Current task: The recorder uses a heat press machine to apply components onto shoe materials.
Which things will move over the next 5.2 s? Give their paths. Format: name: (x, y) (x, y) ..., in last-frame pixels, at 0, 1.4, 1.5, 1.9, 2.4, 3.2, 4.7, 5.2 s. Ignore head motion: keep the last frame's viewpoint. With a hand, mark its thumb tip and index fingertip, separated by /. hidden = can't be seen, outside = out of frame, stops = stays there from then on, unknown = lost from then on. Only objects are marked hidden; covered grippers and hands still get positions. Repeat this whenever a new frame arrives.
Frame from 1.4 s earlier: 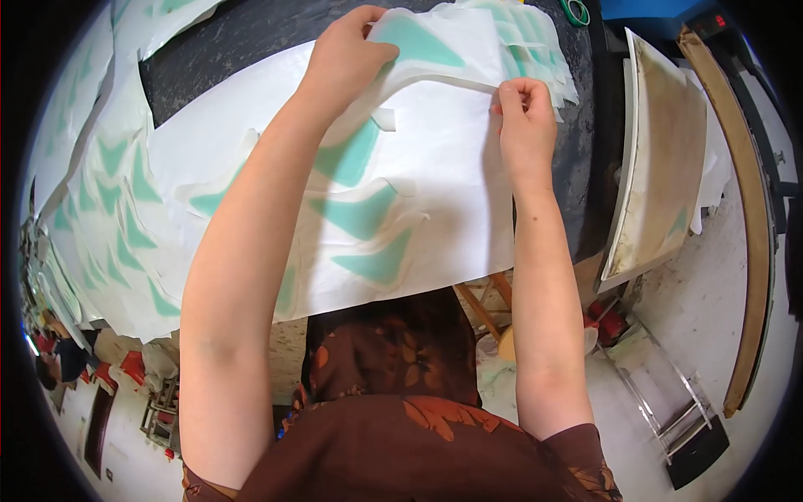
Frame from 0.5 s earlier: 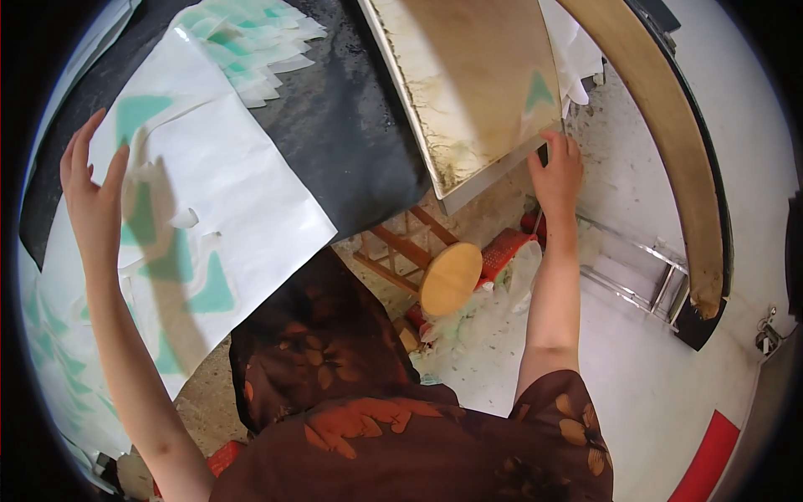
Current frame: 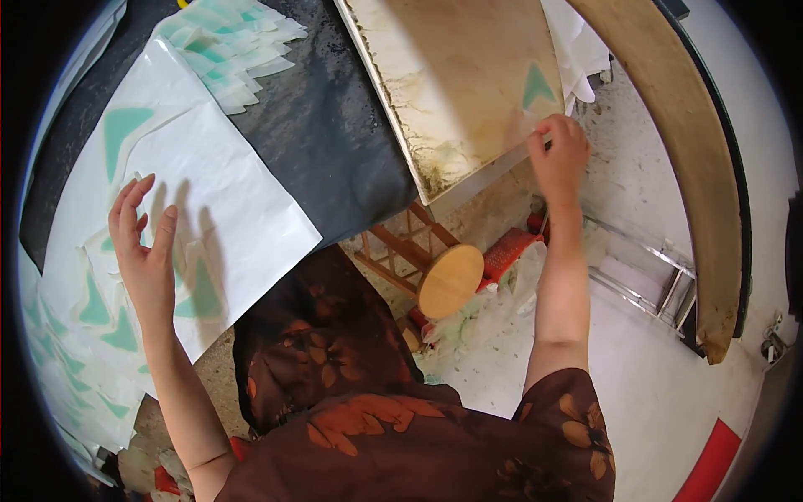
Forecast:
large white backing sheet: (182, 220) (182, 220) (182, 220) (182, 220) (182, 220) (175, 224) (191, 208) (155, 207)
shoe piece with wide green triangle: (122, 127) (122, 127) (122, 127) (122, 127) (122, 127) (122, 127) (133, 120) (96, 102)
shoe piece with wide green triangle: (537, 85) (194, 171) (192, 155) (185, 149) (192, 152) (187, 149) (195, 147) (162, 133)
left hand: (165, 206)/(149, 177) (177, 199)/(183, 177) (173, 187)/(174, 165) (152, 192)/(145, 156) (86, 297)/(75, 280) (113, 361)/(107, 351) (125, 359)/(117, 346) (89, 384)/(79, 371)
right hand: (536, 131)/(545, 131) (238, 130)/(245, 96) (235, 125)/(240, 92) (242, 126)/(235, 108) (282, 124)/(281, 110) (193, 187)/(174, 184) (260, 140)/(260, 133) (241, 120)/(233, 106)

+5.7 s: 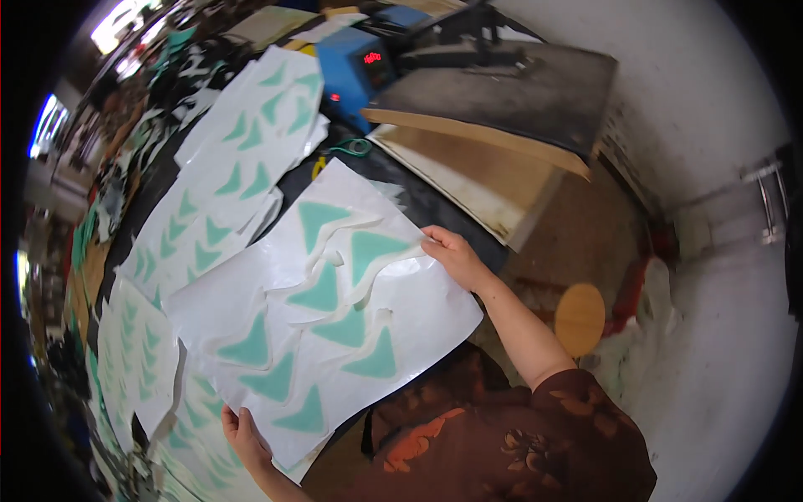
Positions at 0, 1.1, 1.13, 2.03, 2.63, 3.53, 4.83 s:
large white backing sheet: (320, 314) (615, 254) (618, 253) (649, 190) (614, 100) (536, 41) (449, 13)
shoe piece with wide green triangle: (317, 218) (655, 218) (657, 217) (677, 175) (627, 79) (531, 18) (467, 13)
shoe piece with wide green triangle: (370, 248) (661, 251) (663, 251) (684, 202) (642, 100) (553, 32) (466, 28)
left hand: (243, 411)/(233, 397) (555, 237)/(549, 227) (561, 233)/(556, 223) (621, 160)/(617, 156) (580, 92)/(575, 94) (497, 50)/(493, 52) (509, 72)/(501, 73)
right hand: (424, 245)/(416, 239) (670, 278)/(667, 272) (672, 277)/(669, 272) (694, 240)/(691, 236) (655, 121)/(651, 117) (567, 41)/(562, 40) (475, 36)/(471, 38)

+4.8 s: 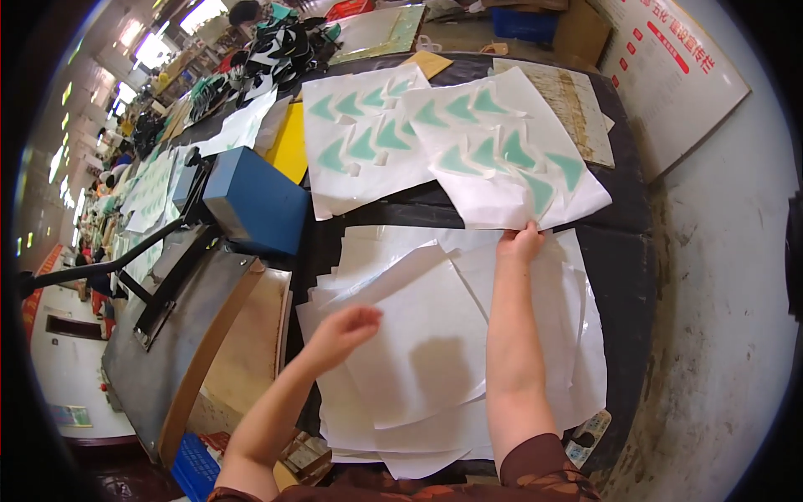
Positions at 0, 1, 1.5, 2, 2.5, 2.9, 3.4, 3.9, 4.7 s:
large white backing sheet: (504, 148) (464, 156) (464, 156) (464, 156) hidden hidden hidden hidden hidden
shoe piece with wide green triangle: (567, 168) (542, 180) hidden hidden hidden hidden hidden hidden hidden
shoe piece with wide green triangle: (538, 192) (510, 191) hidden hidden hidden hidden hidden hidden hidden
shoe piece with green chevron: hidden hidden hidden hidden hidden hidden hidden (213, 274) (171, 327)
left hand: (375, 329)/(380, 317) (316, 436)/(321, 424) (274, 430)/(277, 421) (280, 459)/(280, 456) (228, 409)/(231, 404) (223, 448)/(225, 444) (202, 428)/(204, 425) (183, 381)/(186, 379) (163, 320)/(171, 318)
right hand: (530, 217)/(537, 214) (509, 217)/(515, 208) (517, 376)/(506, 377) (336, 443)/(338, 433) (208, 412)/(210, 408) (193, 294)/(201, 284) (216, 274)/(225, 264) (213, 278)/(218, 267) (168, 318)/(171, 318)

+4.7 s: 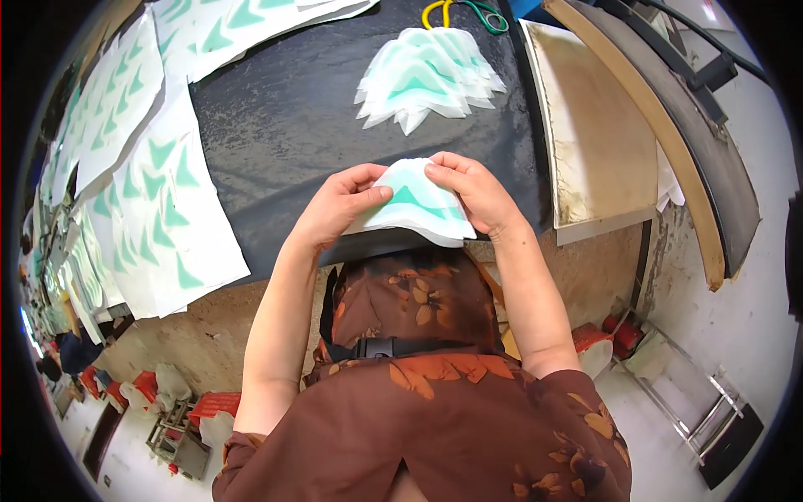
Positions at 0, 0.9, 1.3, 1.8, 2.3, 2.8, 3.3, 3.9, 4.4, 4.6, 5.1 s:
shoe piece with green chevron: (408, 197) (456, 196) (448, 217) (581, 81) (569, 51) stops
shoe piece with green chevron: (412, 213) (446, 220) (449, 233) (437, 191) (430, 188) (429, 189) (430, 188) (433, 188) (461, 185) (507, 171) (585, 94)
left hand: (392, 191)/(397, 179) (426, 226)/(430, 216) (427, 215)/(420, 203) (464, 231)/(461, 220) (404, 232)/(401, 225) (418, 219)/(399, 205) (416, 219)/(402, 206) (419, 209)/(406, 197) (442, 210)/(432, 195) (471, 217)/(462, 198) (471, 233)/(468, 221)
right hand: (430, 168)/(421, 170) (474, 175)/(467, 180) (470, 205)/(467, 198) (607, 79)/(602, 77) (585, 45)/(586, 48) (582, 45)/(586, 45) (592, 47)/(593, 42) (613, 84)/(600, 71) (497, 175)/(493, 164) (539, 156)/(539, 154) (608, 93)/(606, 94)

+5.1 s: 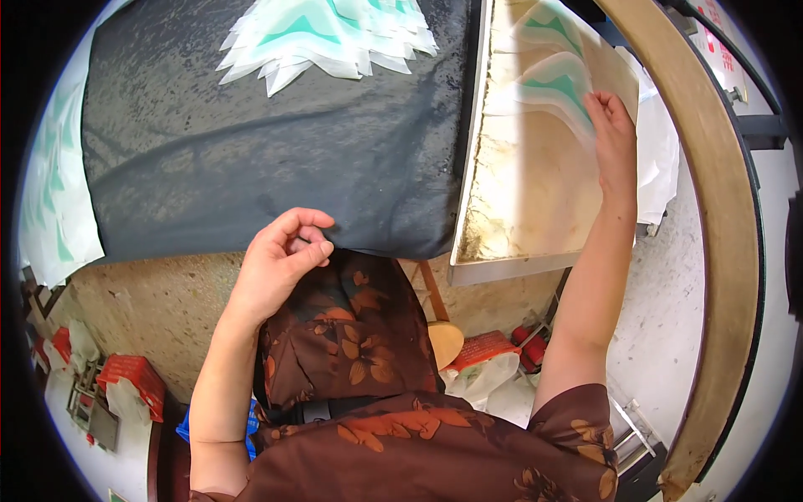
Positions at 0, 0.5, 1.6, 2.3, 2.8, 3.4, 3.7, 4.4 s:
shoe piece with green chevron: hidden hidden (304, 31) (292, 78) (550, 152) (545, 143) stops
left hand: (330, 246)/(331, 226) (316, 240)/(317, 222) (303, 79)/(305, 55) (266, 80)/(265, 69) (347, 231)/(351, 216) (329, 196)/(332, 181) (281, 65)/(268, 42) (283, 44)/(274, 9)
right hand: (590, 95)/(585, 96) (574, 86)/(578, 91) (331, 15)/(344, 9) (342, 60)/(350, 62) (579, 153)/(575, 154) (566, 137)/(574, 134) (384, 19)/(393, 4) outside

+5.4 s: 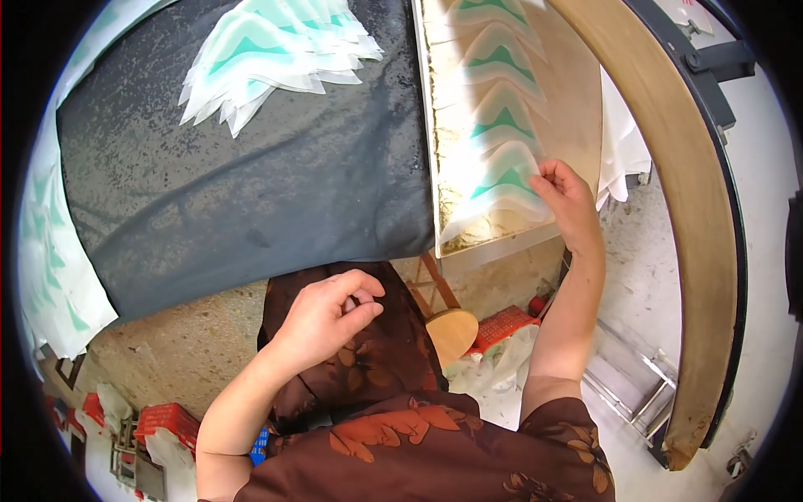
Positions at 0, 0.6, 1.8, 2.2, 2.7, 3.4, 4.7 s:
shoe piece with green chevron: (247, 48) (247, 48) (205, 54) (290, 71) (582, 39) (574, 37) (523, 14)
left hand: (377, 310)/(375, 295) (322, 247)/(318, 237) (208, 66)/(206, 60) (272, 121)/(268, 109) (314, 255)/(312, 245) (293, 270)/(290, 261) (227, 81)/(207, 63)
right hand: (533, 178)/(534, 176) (523, 182)/(531, 180) (243, 30)/(255, 26) (364, 46)/(362, 42) (613, 50)/(605, 49) (590, 39)/(591, 40) (267, 27)/(256, 12)

